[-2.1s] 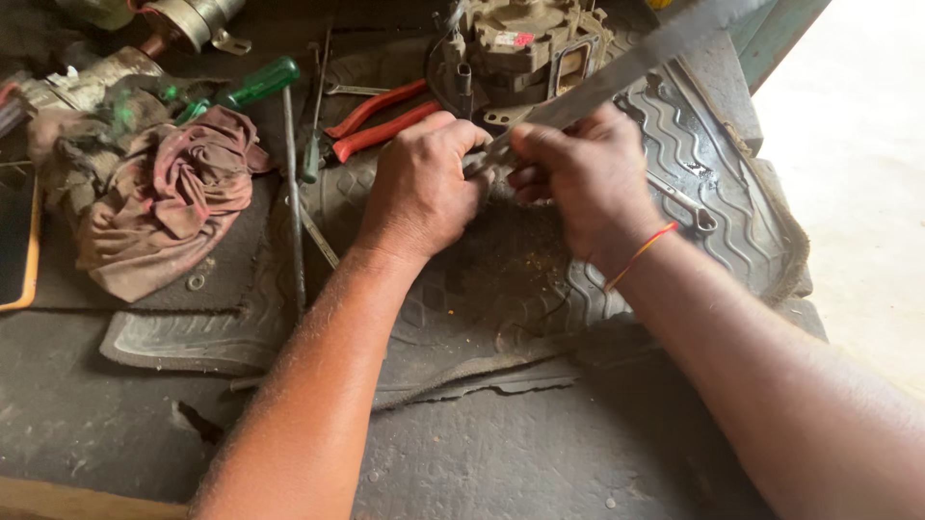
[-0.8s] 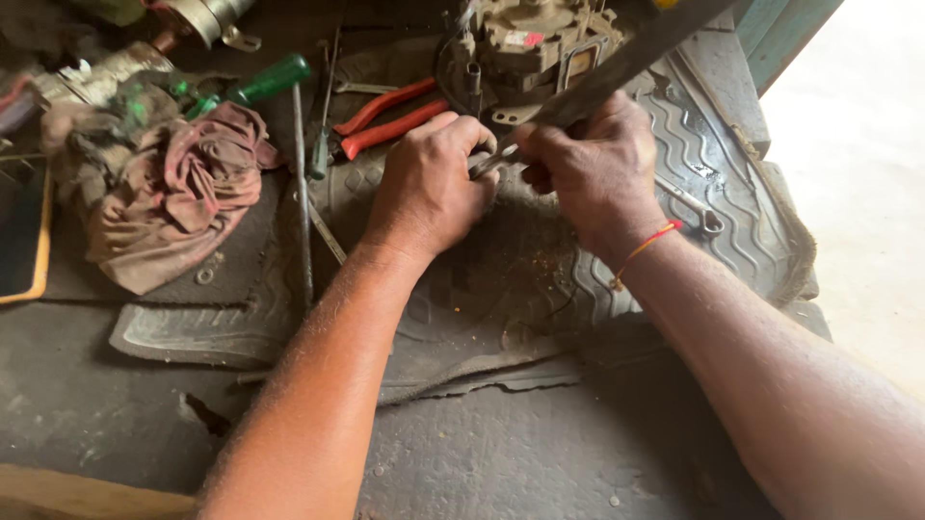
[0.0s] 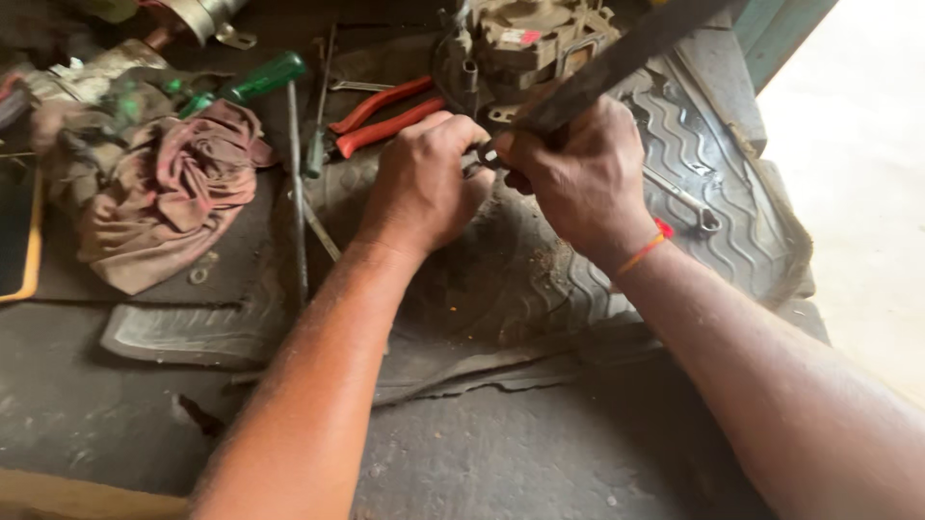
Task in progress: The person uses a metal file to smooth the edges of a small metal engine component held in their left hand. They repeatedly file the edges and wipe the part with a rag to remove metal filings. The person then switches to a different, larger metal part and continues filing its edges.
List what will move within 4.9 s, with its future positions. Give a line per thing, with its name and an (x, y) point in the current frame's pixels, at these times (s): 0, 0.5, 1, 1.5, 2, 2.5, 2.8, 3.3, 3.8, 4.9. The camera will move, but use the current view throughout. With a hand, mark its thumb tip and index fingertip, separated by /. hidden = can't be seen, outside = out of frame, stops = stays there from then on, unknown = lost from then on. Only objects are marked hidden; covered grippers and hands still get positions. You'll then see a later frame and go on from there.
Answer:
left hand: (486, 170)/(479, 150) (490, 170)/(486, 145) (490, 170)/(490, 140) (498, 164)/(489, 137) (501, 187)/(474, 159) (504, 183)/(472, 164) (505, 183)/(473, 162) (497, 168)/(475, 160) (502, 173)/(477, 162) (501, 178)/(481, 165)
right hand: (506, 144)/(519, 145) (509, 133)/(517, 129) (529, 125)/(536, 126) (524, 142)/(528, 142) (521, 137)/(529, 117) (531, 121)/(532, 101) (510, 139)/(519, 129) (535, 121)/(544, 108) (543, 116)/(546, 106) (523, 142)/(534, 128)

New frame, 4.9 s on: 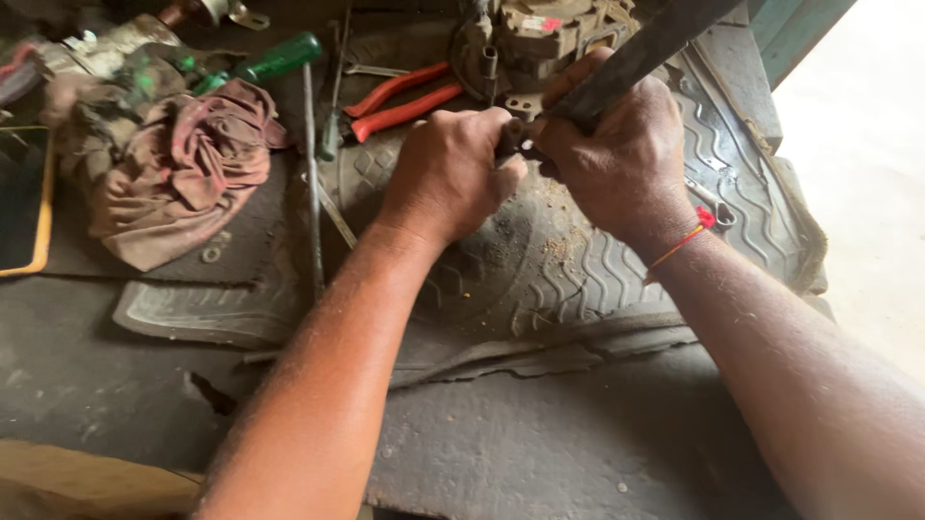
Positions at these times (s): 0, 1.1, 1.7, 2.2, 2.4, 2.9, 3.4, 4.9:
long flat metal file blade: (639, 58) (659, 46) (688, 49) (670, 58) stops
left hand: (520, 161)/(501, 147) (522, 159)/(500, 142) (517, 157)/(504, 138) (523, 163)/(506, 137) (523, 163)/(508, 138) (522, 162)/(503, 141) (523, 157)/(506, 138) (501, 174)/(511, 100)
right hand: (546, 124)/(558, 110) (561, 98)/(571, 81) (571, 101)/(584, 83) (564, 106)/(574, 92) (561, 103)/(570, 93) (555, 110)/(569, 95) (552, 107)/(562, 95) (543, 112)/(553, 105)

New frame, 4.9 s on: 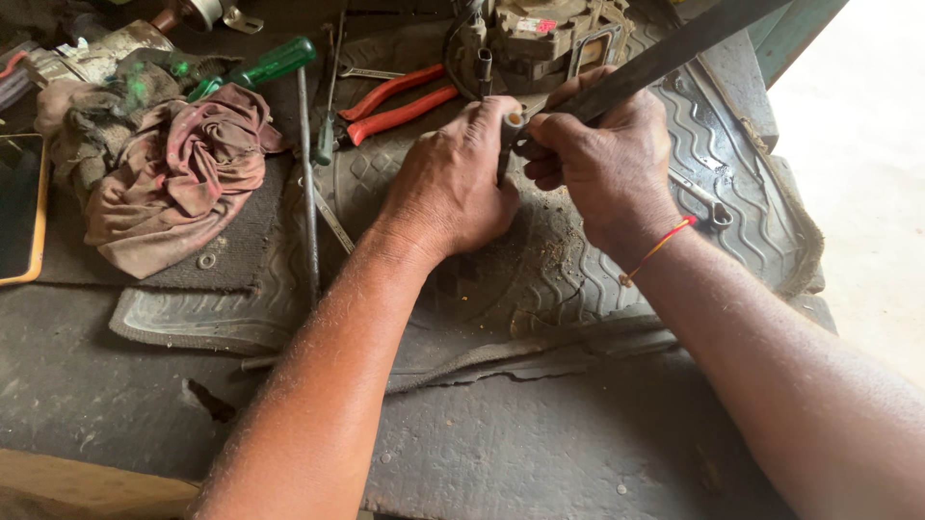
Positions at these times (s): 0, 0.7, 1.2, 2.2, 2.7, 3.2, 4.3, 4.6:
long flat metal file blade: (658, 62) (702, 50) (727, 77) (722, 102) (725, 106) (723, 85) (727, 82) (683, 69)
left hand: (497, 179)/(507, 106) (522, 189)/(518, 98) (508, 187)/(512, 124) (525, 193)/(522, 108) (523, 194)/(523, 108) (530, 192)/(523, 106) (518, 198)/(513, 113) (525, 194)/(516, 105)
right hand: (539, 117)/(549, 109) (561, 103)/(571, 91) (563, 131)/(556, 113) (545, 150)/(549, 135) (545, 145)/(543, 129) (546, 140)/(551, 119) (543, 141)/(553, 120) (538, 171)/(539, 147)

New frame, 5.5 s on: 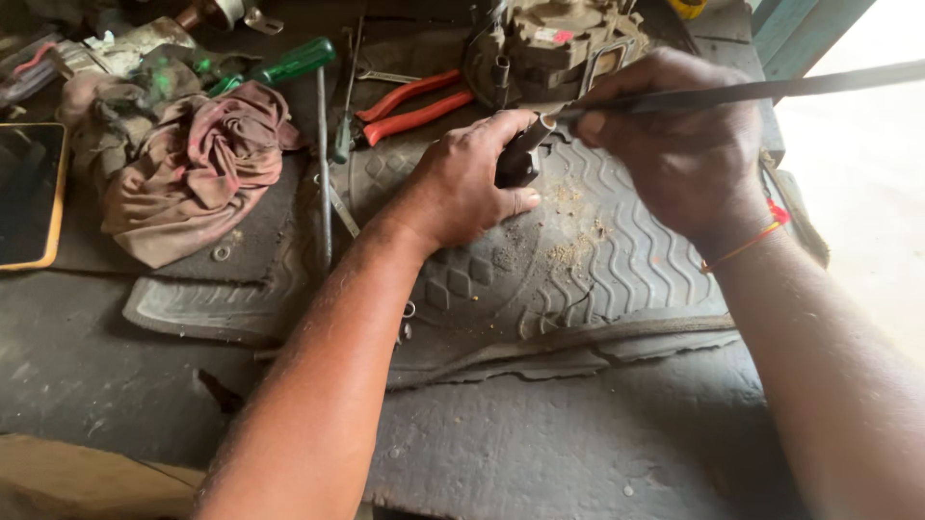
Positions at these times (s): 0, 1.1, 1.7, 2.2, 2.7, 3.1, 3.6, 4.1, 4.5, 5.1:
long flat metal file blade: (752, 91) (692, 108) (796, 106) (650, 301) (654, 316) (658, 330) (657, 331) (650, 319) (644, 314) (643, 317)
small metal engine part with tube: (522, 153) (521, 155) (494, 135) (483, 135) (484, 134) (487, 132) (490, 134) stops
left hand: (537, 200)/(534, 118) (540, 203)/(531, 116) (493, 159)/(513, 96) (508, 169)/(487, 108) (500, 167)/(485, 96) (499, 168)/(484, 93) (503, 171)/(491, 93) (507, 174)/(495, 97) stops
right hand: (586, 123)/(595, 103) (562, 167)/(566, 148) (642, 96)/(649, 83) (564, 155)/(541, 135) (543, 176)/(552, 129) (521, 185)/(533, 140) (513, 188)/(517, 159) (512, 180)/(520, 154) (514, 185)/(513, 163) (512, 182)/(513, 155)

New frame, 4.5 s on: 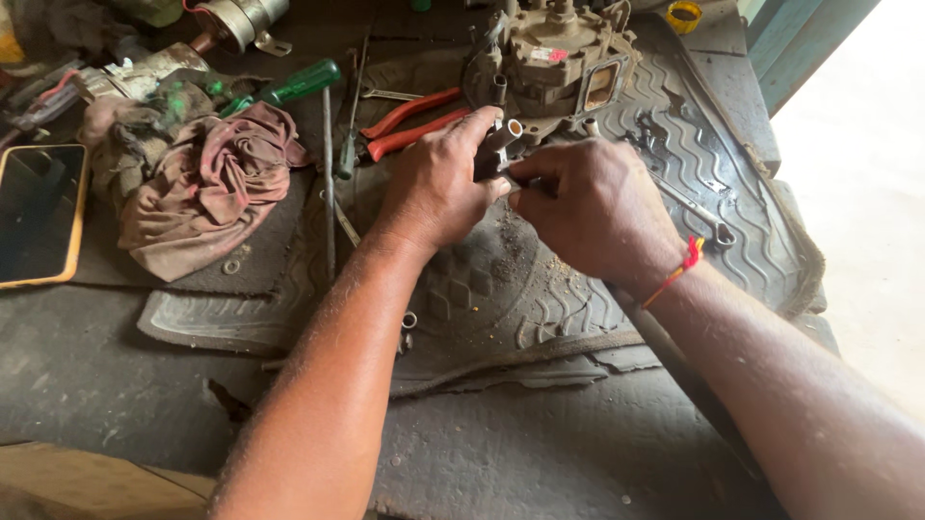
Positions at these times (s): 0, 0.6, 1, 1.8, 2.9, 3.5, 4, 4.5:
long flat metal file blade: (643, 321) (643, 324) (640, 313) (625, 322) (579, 315) (582, 317) (607, 306) (593, 318)
right hand: (516, 197)/(514, 176) (513, 194)/(514, 168) (523, 178)/(515, 157) (521, 189)/(523, 148) (524, 165)/(517, 125) (525, 166)/(520, 123) (547, 171)/(558, 120) (535, 175)/(536, 133)

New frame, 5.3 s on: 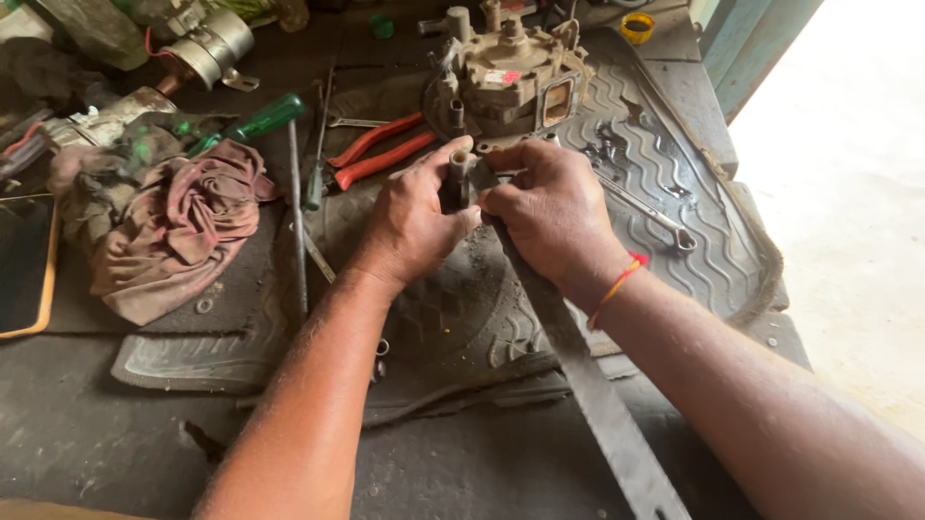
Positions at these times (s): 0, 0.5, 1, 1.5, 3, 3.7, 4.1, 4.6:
long flat metal file blade: (568, 347) (562, 348) (582, 315) (589, 319) (603, 309) (604, 303) (596, 302) (590, 304)
small metal engine part with tube: (457, 183) (456, 187) (466, 181) (469, 183) (476, 187) stops
left hand: (478, 211)/(468, 131) (478, 209)/(474, 135) (484, 216)/(477, 164) (482, 215)/(479, 168) (484, 218)/(486, 175) (486, 217)/(488, 167) stops
right hand: (486, 196)/(482, 169) (488, 197)/(481, 168) (518, 172)/(510, 135) (508, 177)/(498, 141) (526, 161)/(521, 139) (533, 164)/(519, 135) (515, 178)/(507, 138) (513, 170)/(505, 136)

